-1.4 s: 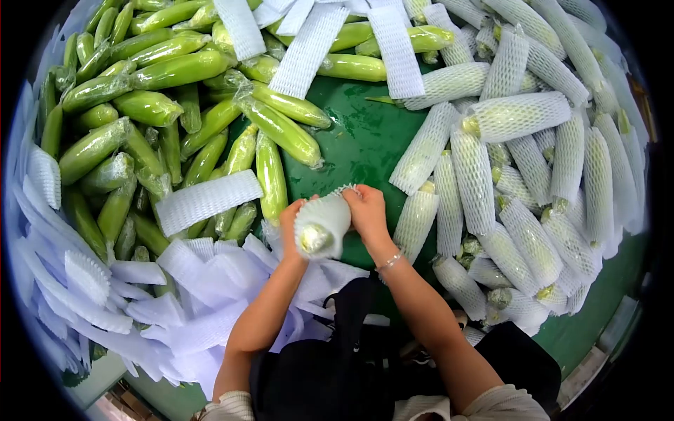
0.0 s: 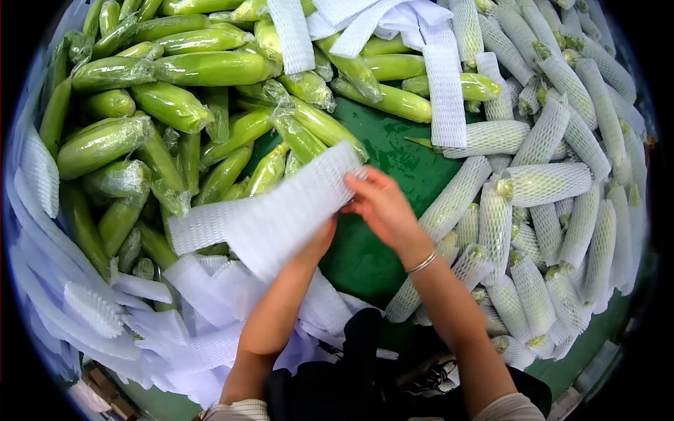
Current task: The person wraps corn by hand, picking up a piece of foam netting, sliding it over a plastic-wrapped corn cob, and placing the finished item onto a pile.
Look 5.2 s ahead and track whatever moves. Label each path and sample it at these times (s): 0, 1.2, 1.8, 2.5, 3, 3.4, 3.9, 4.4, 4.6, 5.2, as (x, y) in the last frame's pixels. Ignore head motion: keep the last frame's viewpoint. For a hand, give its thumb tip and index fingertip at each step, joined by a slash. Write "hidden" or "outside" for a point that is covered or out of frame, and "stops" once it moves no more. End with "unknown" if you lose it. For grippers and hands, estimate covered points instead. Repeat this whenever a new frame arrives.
white foam net sleeve: (295, 210) (357, 235) (517, 281) stops
plastic-wrapped corn cob: (302, 142) (357, 234) (517, 281) stops
white foam net sleeve: (447, 95) (447, 95) (447, 95) (410, 197) (320, 220) (322, 306) (362, 243) (569, 285) (548, 287) (539, 271)
plastic-wrapped corn cob: (294, 165) (294, 165) (294, 165) (294, 165) (294, 165) (334, 245) (364, 247) (570, 286) (549, 287) (539, 271)
white foam net sleeve: (205, 225) (205, 225) (205, 225) (205, 225) (205, 225) (205, 225) (205, 225) (205, 225) (260, 234) (452, 221)
left hand: (335, 187)/(340, 175) (342, 223)/(354, 220) (414, 222)/(410, 208) (336, 190)/(342, 179) (287, 179)/(284, 185) (315, 240)/(339, 251) (340, 213)/(345, 229) (404, 229)/(399, 200) (304, 236)/(297, 215) (436, 171)/(434, 172)
right hand: (354, 173)/(346, 168) (372, 205)/(371, 214) (473, 209)/(462, 205) (399, 128)/(406, 108) (342, 192)/(336, 197) (356, 264)/(354, 255) (378, 212)/(378, 216) (571, 298)/(562, 270) (536, 288)/(533, 264) (458, 186)/(471, 160)

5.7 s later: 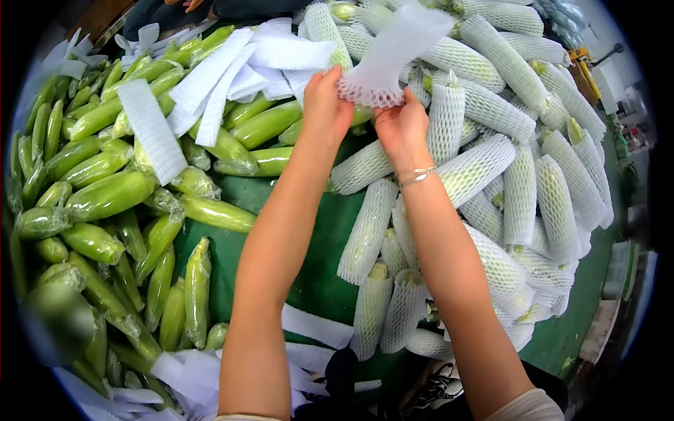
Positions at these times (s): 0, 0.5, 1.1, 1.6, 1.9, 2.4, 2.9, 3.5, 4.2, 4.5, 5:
white foam net sleeve: (392, 58) (294, 97) (268, 147) (300, 275) (293, 340) (308, 333) (284, 306) (519, 143) (548, 134) stops
plastic-wrapped corn cob: (360, 114) (305, 134) (269, 156) (299, 241) (297, 326) (309, 325) (276, 312) (517, 141) (548, 134) stops
white foam net sleeve: (314, 326) (314, 326) (314, 326) (314, 326) (314, 326) (314, 326) (314, 326) (314, 326) (296, 293) (318, 256) (334, 247)
plastic-wrapped corn cob: (263, 162) (263, 162) (263, 162) (263, 162) (263, 162) (263, 162) (263, 162) (263, 162) (263, 162) (263, 162) (258, 206)
left hand: (340, 63)/(343, 63) (309, 89)/(305, 86) (235, 136)/(233, 146) (258, 200)/(257, 217) (266, 283)/(263, 297) (283, 280)/(278, 292) (263, 267)/(262, 265) (527, 276)/(529, 271) (252, 260)/(250, 241) (280, 220)/(279, 213) (269, 228)/(267, 232)
right hand: (405, 84)/(393, 78) (351, 88)/(346, 97) (272, 129)/(267, 137) (275, 193)/(282, 192) (290, 290)/(298, 297) (311, 277)/(317, 282) (315, 264)/(317, 263) (565, 210)/(591, 181) (283, 243)/(286, 234) (300, 202)/(303, 206) (281, 236)/(294, 235)

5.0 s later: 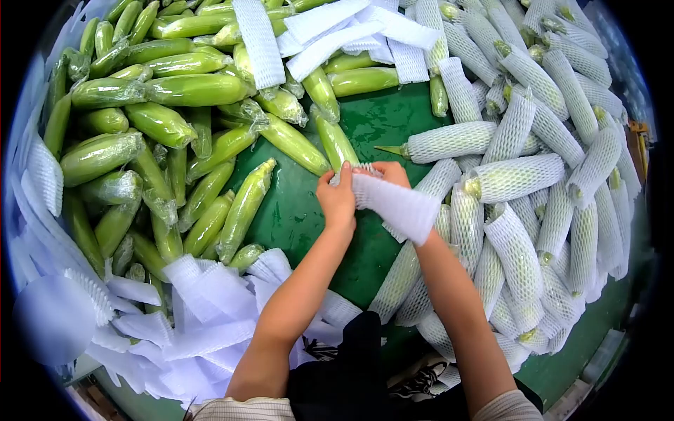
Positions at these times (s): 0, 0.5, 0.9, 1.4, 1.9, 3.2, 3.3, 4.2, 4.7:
white foam net sleeve: (393, 203) (363, 276) (338, 197) (553, 104) hidden hidden hidden hidden hidden
plastic-wrapped corn cob: (336, 145) (349, 218) (340, 196) (559, 101) hidden hidden hidden hidden hidden
white foam net sleeve: (339, 309) (339, 309) (339, 309) (339, 309) (339, 309) (287, 268) (330, 227) (421, 179) (451, 231)
plastic-wrapped corn cob: (294, 144) (294, 144) (294, 144) (294, 144) (294, 144) (315, 196) (323, 223) (419, 179) (447, 231)
left hand: (344, 164)/(336, 171) (335, 210)/(363, 212) (320, 182)/(327, 185) (447, 190)/(448, 185) (271, 214)/(273, 213) (292, 188)/(320, 185) (300, 197)/(325, 195) (393, 188)/(400, 189) (290, 277)/(283, 257)
right hand: (356, 172)/(364, 178) (361, 197)/(367, 203) (353, 170)/(350, 180) (545, 150)/(575, 133) (307, 218)/(311, 191) (312, 193)/(322, 198) (318, 182)/(327, 193) (405, 213)/(424, 181) (443, 262)/(460, 214)

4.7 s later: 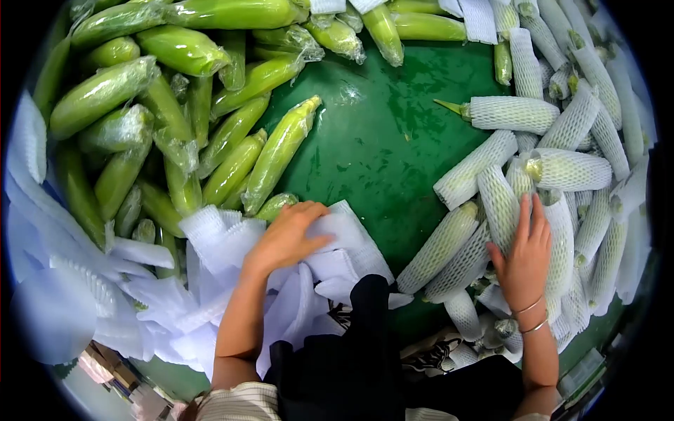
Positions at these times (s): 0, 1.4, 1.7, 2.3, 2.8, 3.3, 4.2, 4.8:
white foam net sleeve: (501, 208) (508, 234) stops
plastic-wrapped corn cob: (501, 208) (508, 234) stops
white foam net sleeve: (332, 234) (332, 128) (350, 243) (310, 222) (373, 151) (555, 96) hidden hidden
plastic-wrapped corn cob: (280, 154) (309, 140) (359, 175) (326, 210) (380, 134) (555, 96) hidden hidden
white foam net sleeve: hidden hidden hidden hidden (349, 235) (339, 229) (396, 49) (344, 185)
plastic-wrapped corn cob: (382, 34) (382, 34) (382, 34) (382, 34) (382, 34) (382, 34) (377, 26) (373, 148)
left hand: (331, 237)/(325, 213) (326, 95)/(316, 100) (352, 135)/(341, 130) (305, 164)/(299, 167) (337, 145)/(334, 141) (346, 133)/(344, 134) (387, 27)/(368, 31) (360, 128)/(383, 123)
right hand: (499, 243)/(529, 197) (348, 98)/(339, 109) (396, 137)/(388, 161) (359, 177)/(348, 190) (371, 156)/(354, 159) (334, 222)/(337, 198) (399, 31)/(396, 47) (409, 92)/(409, 124)

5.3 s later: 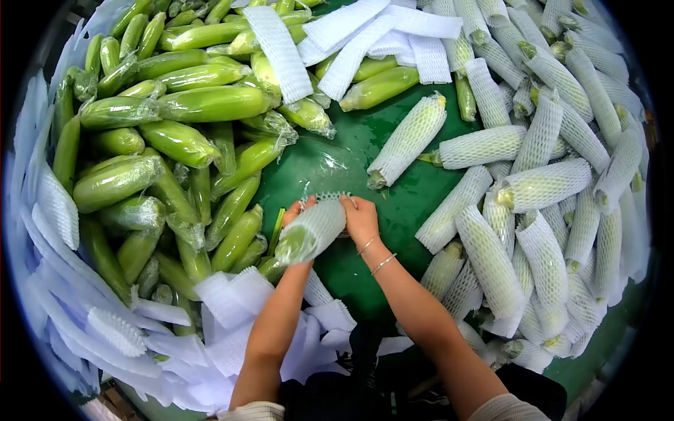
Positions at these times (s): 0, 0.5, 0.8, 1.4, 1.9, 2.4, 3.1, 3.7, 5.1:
white foam net sleeve: (313, 229) (557, 145) stops
plastic-wrapped corn cob: (305, 237) (557, 145) stops
white foam net sleeve: (353, 55) (353, 55) (351, 57) (367, 90) (382, 240) (337, 189) (358, 191) (584, 47) hidden
plastic-wrapped corn cob: (379, 87) (379, 87) (379, 87) (379, 87) (393, 173) (342, 191) (360, 179) (584, 47) hidden
white foam net sleeve: (278, 53) (278, 53) (278, 53) (278, 53) (278, 53) (278, 53) (278, 53) (290, 36) (291, 304)
plastic-wrapped corn cob: (306, 116) (306, 116) (306, 116) (306, 116) (306, 116) (306, 116) (306, 116) (306, 116) (322, 236)
left hand: (311, 204)/(312, 205) (369, 114)/(368, 108) (339, 145)/(342, 144) (355, 65)/(347, 69) (373, 184)/(386, 199) (318, 181)/(327, 172) (332, 194)/(331, 190) (295, 58)/(278, 61) (297, 230)/(312, 216)
right hand: (341, 197)/(342, 207) (435, 87)/(429, 92) (373, 21)/(390, 12) (390, 85)/(379, 87) (411, 187)/(420, 191) (368, 159)/(363, 173) (366, 197)/(355, 196) (343, 39)/(350, 39) (331, 225)/(340, 237)

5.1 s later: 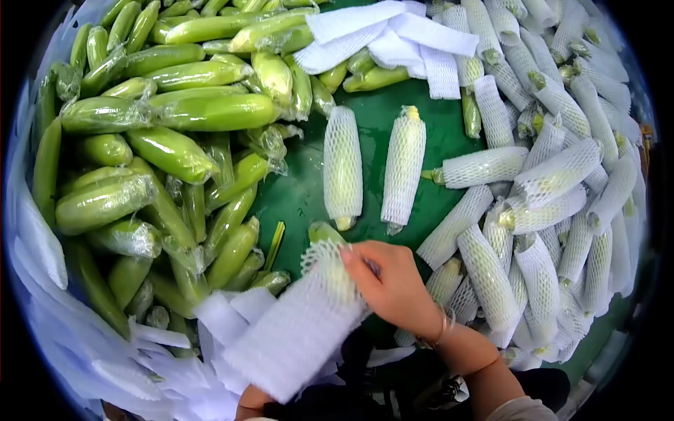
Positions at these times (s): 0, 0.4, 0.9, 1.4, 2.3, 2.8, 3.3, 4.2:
white foam net sleeve: (298, 326) (285, 243) (381, 182) hidden hidden hidden hidden hidden
plastic-wrapped corn cob: (330, 258) (283, 247) (384, 187) hidden hidden hidden hidden hidden
corn cob in foam netting: (342, 166) (342, 166) (342, 166) (355, 160) (554, 171) hidden hidden hidden
white foam net sleeve: hidden hidden hidden hidden hidden (319, 343) (362, 286) (268, 280)
plastic-wrapped corn cob: (271, 283) (271, 283) (271, 283) (271, 283) (271, 283) (271, 283) (271, 283) (239, 283)
left hand: (302, 250)/(318, 236) (271, 233)/(273, 221) (341, 209)/(348, 202) (375, 191)/(332, 162) (334, 331)/(314, 311) (312, 391)/(299, 373) (298, 349)/(288, 339) (275, 282)/(262, 274)
right hand: (351, 257)/(358, 267) (319, 212)/(318, 224) (394, 212)/(367, 218) (538, 190)/(532, 188) (602, 189)/(607, 150) (312, 312)/(306, 281) (381, 249)/(392, 241) (289, 278)/(288, 284)

